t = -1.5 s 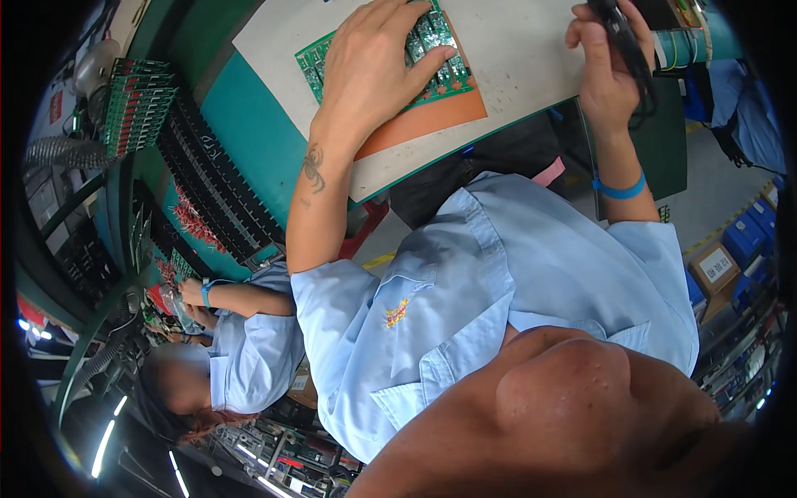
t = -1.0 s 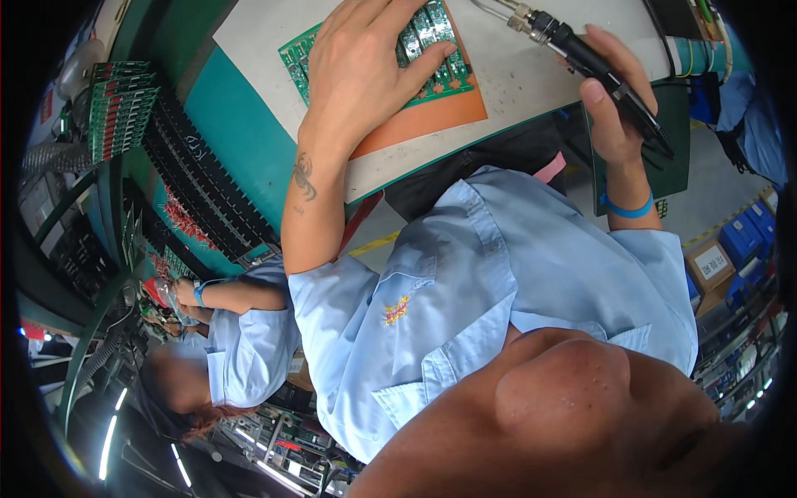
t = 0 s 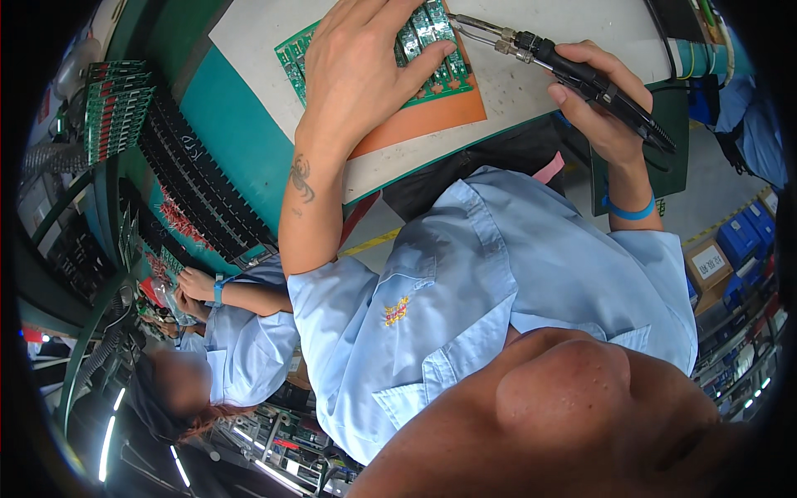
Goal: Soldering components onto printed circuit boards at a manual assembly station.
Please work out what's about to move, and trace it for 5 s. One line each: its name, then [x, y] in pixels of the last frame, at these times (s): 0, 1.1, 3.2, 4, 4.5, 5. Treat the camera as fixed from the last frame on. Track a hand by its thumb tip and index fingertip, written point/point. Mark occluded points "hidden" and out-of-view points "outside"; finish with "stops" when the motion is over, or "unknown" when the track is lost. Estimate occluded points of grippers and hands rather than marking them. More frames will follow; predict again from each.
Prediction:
black soldering iron with solder feed tube: [574, 72] [562, 77] [555, 86] [537, 80] [541, 81] [610, 13]
left hand: [449, 51]/[432, 1] [433, 48]/outside unknown
right hand: [551, 94]/[557, 48] [542, 99]/[540, 55] [535, 105]/[532, 59] [514, 101]/[507, 58] [516, 101]/[510, 57] [573, 22]/outside

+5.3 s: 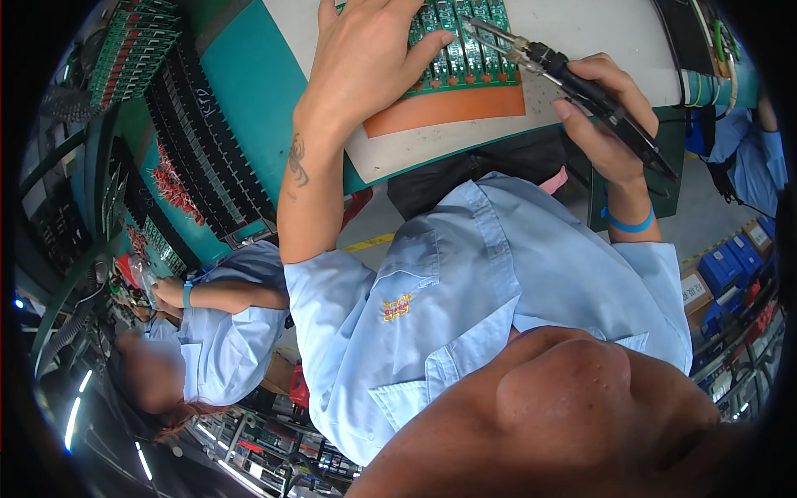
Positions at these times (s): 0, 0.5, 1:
black soldering iron with solder feed tube: [583, 91] [557, 84] [564, 87]
right hand: [558, 100]/[569, 58] [535, 99]/[536, 60] [540, 103]/[542, 61]

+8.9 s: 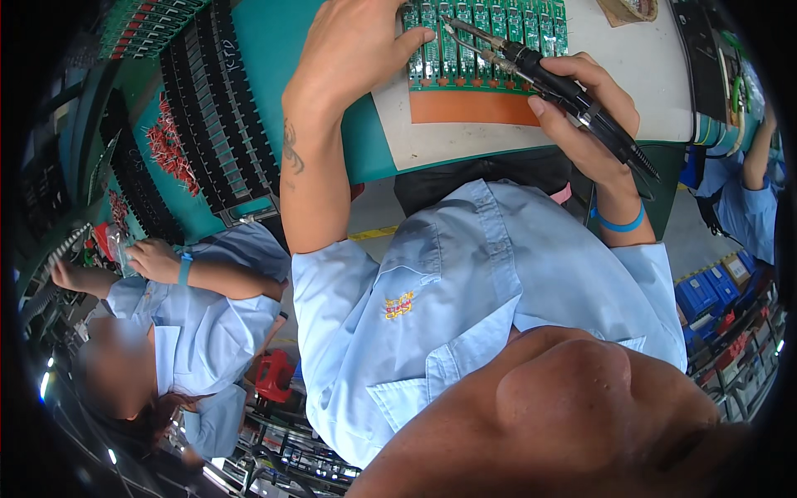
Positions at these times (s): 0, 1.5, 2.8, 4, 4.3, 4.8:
black soldering iron with solder feed tube: [559, 90] [550, 87] [629, 63] [604, 112] [598, 113] [596, 114]
green circuit board panel: hidden [494, 43] [467, 25] [437, 28] stops
orange backing board: hidden [491, 88] [472, 69] [429, 71] stops
right hand: [535, 105]/[540, 64] [525, 102]/[528, 61] [602, 47]/[630, 32] [584, 114]/[599, 84] [585, 116]/[600, 87] [583, 119]/[596, 90]

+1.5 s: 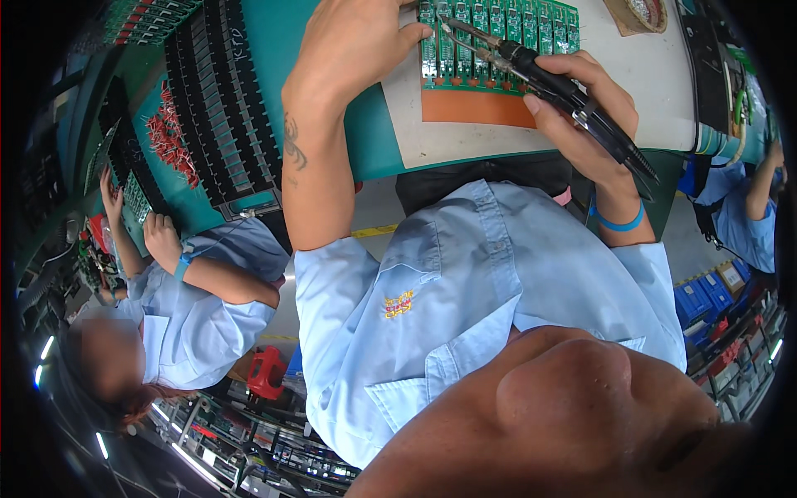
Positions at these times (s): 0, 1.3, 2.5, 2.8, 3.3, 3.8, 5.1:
black soldering iron with solder feed tube: [554, 88] [631, 68] [605, 116] [600, 116] [598, 117] [662, 63] [644, 46]
green circuit board panel: [499, 45] [472, 26] [443, 28] [447, 26] [446, 30] [440, 13] [437, 13]
orange backing board: [494, 88] [476, 70] [434, 70] [438, 68] [437, 72] [429, 53] [408, 47]
left hand: [409, 42]/[408, 12] [379, 32]/[374, 6] [486, 45]/[496, 10] [492, 44]/[512, 13] [493, 46]/[512, 17] [502, 27]/[525, 5] [474, 87]/[472, 43]
right hand: [529, 103]/[533, 63] [605, 52]/[633, 38] [585, 117]/[601, 88] [587, 119]/[602, 91] [585, 121]/[598, 93] [620, 52]/[639, 28] [621, 36]/[633, 16]

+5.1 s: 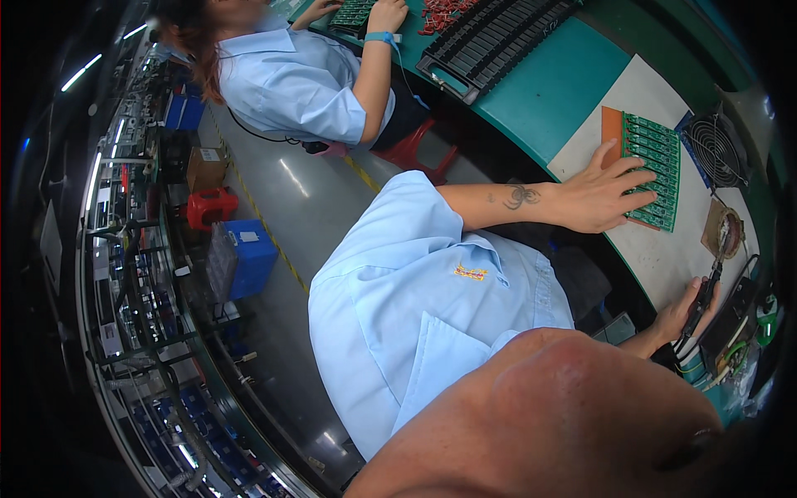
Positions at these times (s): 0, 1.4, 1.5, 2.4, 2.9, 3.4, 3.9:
black soldering iron with solder feed tube: [702, 299] [685, 327] [675, 333] [658, 319] [667, 325] [694, 317] [696, 308]
green circuit board panel: [650, 172] [659, 195] [660, 199] [657, 193] [656, 190] [651, 187] [660, 192]
orange backing board: [623, 166] [637, 185] [640, 190] [636, 186] [634, 183] [627, 179] [638, 178]
left hand: [619, 219]/[648, 201] [669, 237]/[681, 238] [663, 239]/[677, 241] unknown
right hand: [698, 282]/[713, 281] [678, 317]/[697, 312] [667, 324]/[690, 319] [642, 312]/[666, 297] [653, 315]/[677, 301] [683, 282]/[705, 279] [690, 284]/[710, 286]

